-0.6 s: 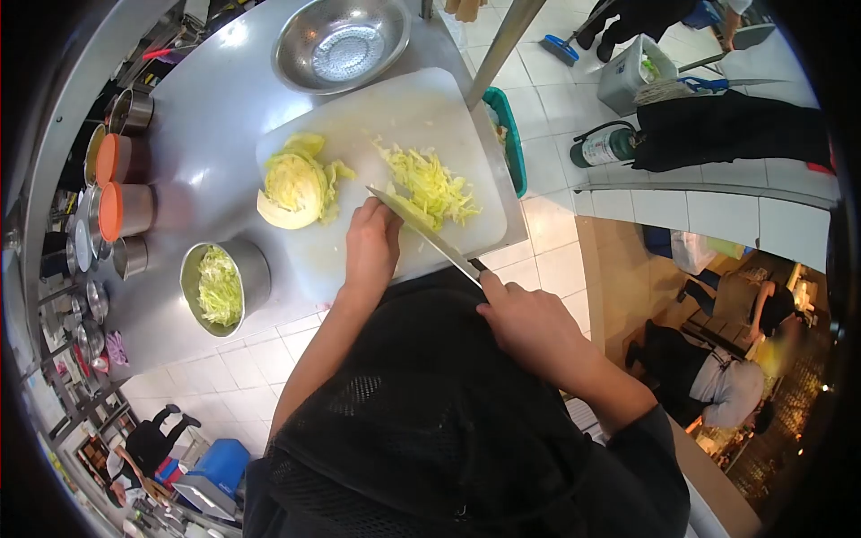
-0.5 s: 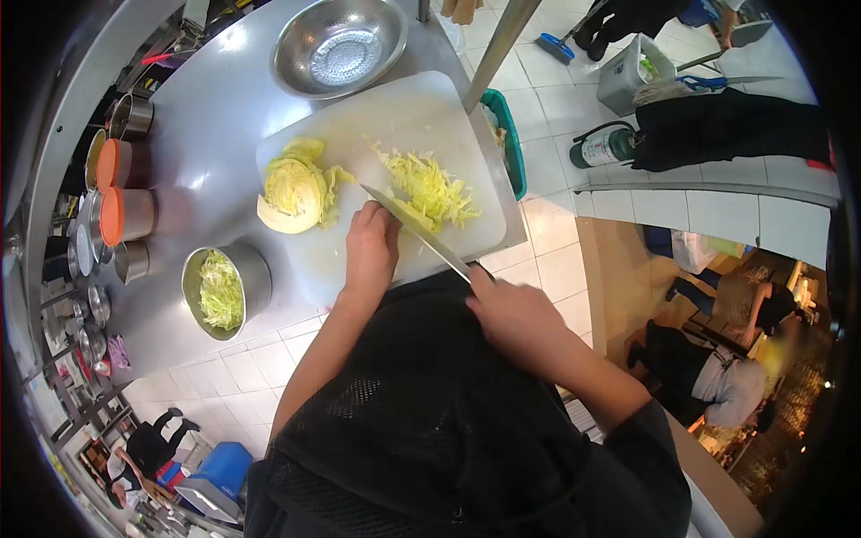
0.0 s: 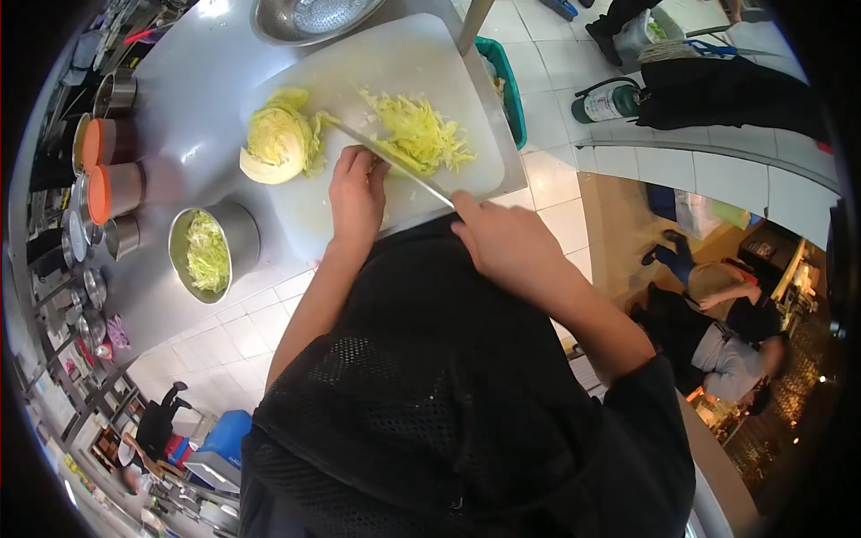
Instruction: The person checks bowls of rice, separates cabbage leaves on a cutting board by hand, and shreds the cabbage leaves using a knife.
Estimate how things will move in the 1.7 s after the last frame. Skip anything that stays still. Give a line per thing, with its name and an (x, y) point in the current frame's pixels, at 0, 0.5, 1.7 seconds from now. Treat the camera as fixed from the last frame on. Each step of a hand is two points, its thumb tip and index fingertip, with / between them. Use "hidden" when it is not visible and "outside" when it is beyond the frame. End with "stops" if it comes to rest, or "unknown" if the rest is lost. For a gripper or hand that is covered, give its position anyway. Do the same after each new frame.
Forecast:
large chef's knife: (401, 168) (379, 139) (408, 177)
right hand: (460, 223)/(468, 204) (434, 185)/(443, 171) (470, 239)/(479, 222)

